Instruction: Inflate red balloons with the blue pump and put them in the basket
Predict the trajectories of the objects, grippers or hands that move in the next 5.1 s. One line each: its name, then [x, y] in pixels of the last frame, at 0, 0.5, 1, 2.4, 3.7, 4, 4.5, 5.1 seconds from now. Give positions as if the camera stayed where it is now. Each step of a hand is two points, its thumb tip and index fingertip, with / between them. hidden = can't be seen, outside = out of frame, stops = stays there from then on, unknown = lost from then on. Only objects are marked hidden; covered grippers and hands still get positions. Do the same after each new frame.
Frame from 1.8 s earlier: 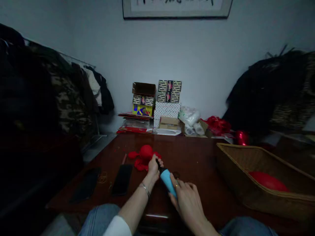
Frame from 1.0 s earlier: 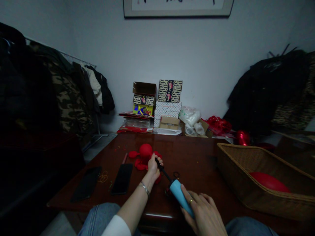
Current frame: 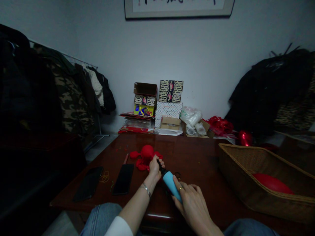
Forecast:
blue hand pump: [170, 182] [180, 196] [177, 190] [181, 196] [171, 184] [180, 196] [180, 195] [170, 181]
left hand: [157, 153]/[157, 159] [155, 153]/[155, 158] [157, 154]/[157, 159] [151, 152]/[154, 157] [152, 152]/[156, 158] [151, 151]/[154, 157] [151, 152]/[155, 157] [157, 154]/[160, 161]
right hand: [178, 196]/[173, 177] [190, 214]/[184, 191] [186, 205]/[180, 186] [191, 216]/[185, 193] [177, 198]/[174, 179] [189, 216]/[184, 192] [188, 212]/[183, 191] [176, 193]/[174, 176]

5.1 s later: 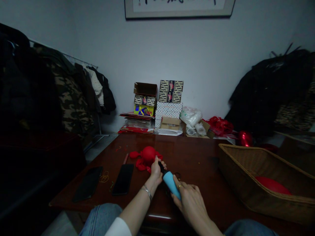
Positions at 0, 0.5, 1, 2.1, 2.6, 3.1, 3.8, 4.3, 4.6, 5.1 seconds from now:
blue hand pump: [170, 182] [178, 195] [185, 206] [174, 189] [186, 205] [180, 195] [173, 186] [184, 201] [183, 199] [172, 184]
right hand: [177, 193]/[174, 176] [186, 214]/[181, 190] [195, 228]/[189, 201] [181, 204]/[177, 185] [196, 228]/[192, 201] [187, 210]/[182, 190] [180, 200]/[177, 181] [194, 221]/[187, 196] [191, 218]/[184, 196] [179, 196]/[176, 179]

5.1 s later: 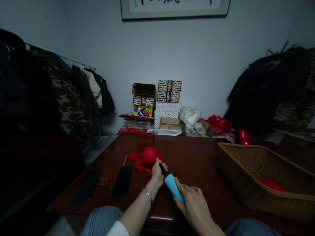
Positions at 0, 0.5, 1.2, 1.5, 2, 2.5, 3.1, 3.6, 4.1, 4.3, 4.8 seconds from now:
blue hand pump: [172, 184] [172, 187] [182, 203] [177, 194] [169, 183] [172, 188] [182, 202] [178, 196] [170, 184] [168, 182] [171, 188]
left hand: [158, 156]/[160, 163] [156, 154]/[158, 161] [153, 154]/[154, 160] [153, 154]/[155, 159] [157, 155]/[158, 162] [154, 154]/[157, 160] stops
right hand: [179, 197]/[175, 179] [178, 202]/[175, 182] [192, 222]/[184, 197] [185, 211]/[179, 190] [175, 195]/[172, 177] [179, 203]/[176, 183] [193, 225]/[187, 198] [186, 212]/[180, 191] [176, 196]/[173, 178] [174, 193]/[171, 177] [178, 204]/[176, 183]

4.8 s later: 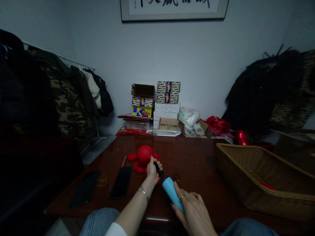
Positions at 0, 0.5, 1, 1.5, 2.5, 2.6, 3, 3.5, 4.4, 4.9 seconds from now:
blue hand pump: [170, 189] [182, 204] [179, 199] [170, 186] [182, 205] [182, 205] [176, 196] [169, 185] [174, 195] [181, 204]
right hand: [177, 204]/[175, 183] [193, 224]/[187, 198] [188, 217]/[181, 195] [175, 198]/[173, 181] [192, 227]/[185, 200] [193, 228]/[186, 201] [184, 213]/[178, 192] [174, 197]/[173, 180] [182, 214]/[177, 190] [191, 228]/[185, 201]

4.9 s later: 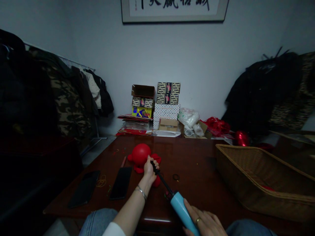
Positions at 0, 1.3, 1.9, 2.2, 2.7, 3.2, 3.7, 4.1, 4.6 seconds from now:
blue hand pump: [180, 205] [174, 191] [180, 193] [173, 186] [168, 177] [172, 185] [181, 197] [175, 190] [168, 180]
red balloon: [141, 154] [143, 152] [144, 145] [142, 146] [145, 150] [145, 150] [143, 149] [144, 150] [144, 153]
left hand: [148, 154]/[152, 160] [151, 151]/[153, 157] [153, 147]/[155, 151] [151, 147]/[153, 152] [155, 149]/[158, 156] [153, 152]/[156, 157] [152, 150]/[154, 154] [152, 149]/[155, 156] [155, 153]/[157, 159]
right hand: [189, 229]/[184, 201] [181, 209]/[176, 187] [189, 210]/[184, 189] [181, 201]/[177, 182] [174, 187]/[171, 171] [179, 201]/[175, 181] [190, 218]/[185, 195] [184, 205]/[178, 185] [174, 193]/[171, 175]

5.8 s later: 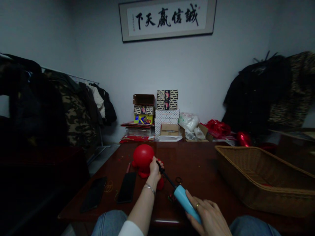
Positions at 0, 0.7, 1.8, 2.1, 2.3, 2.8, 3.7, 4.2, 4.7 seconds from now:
blue hand pump: [182, 197] [174, 184] [187, 200] [183, 195] [178, 189] [174, 185] [187, 200] [177, 187] [174, 184]
red balloon: [144, 157] [150, 158] [148, 155] [147, 157] [148, 157] [149, 159] [147, 156] [148, 156] [149, 158]
left hand: [154, 154]/[157, 160] [161, 158]/[163, 164] [156, 155]/[160, 160] [156, 156]/[159, 162] [158, 157]/[161, 163] [158, 158]/[162, 165] [156, 156]/[160, 161] [159, 157]/[162, 162] [159, 158]/[162, 163]
right hand: [191, 213]/[185, 193] [180, 195]/[176, 181] [196, 218]/[190, 197] [191, 211]/[186, 191] [186, 202]/[181, 185] [180, 196]/[177, 181] [195, 217]/[188, 196] [184, 198]/[179, 182] [180, 195]/[177, 179]

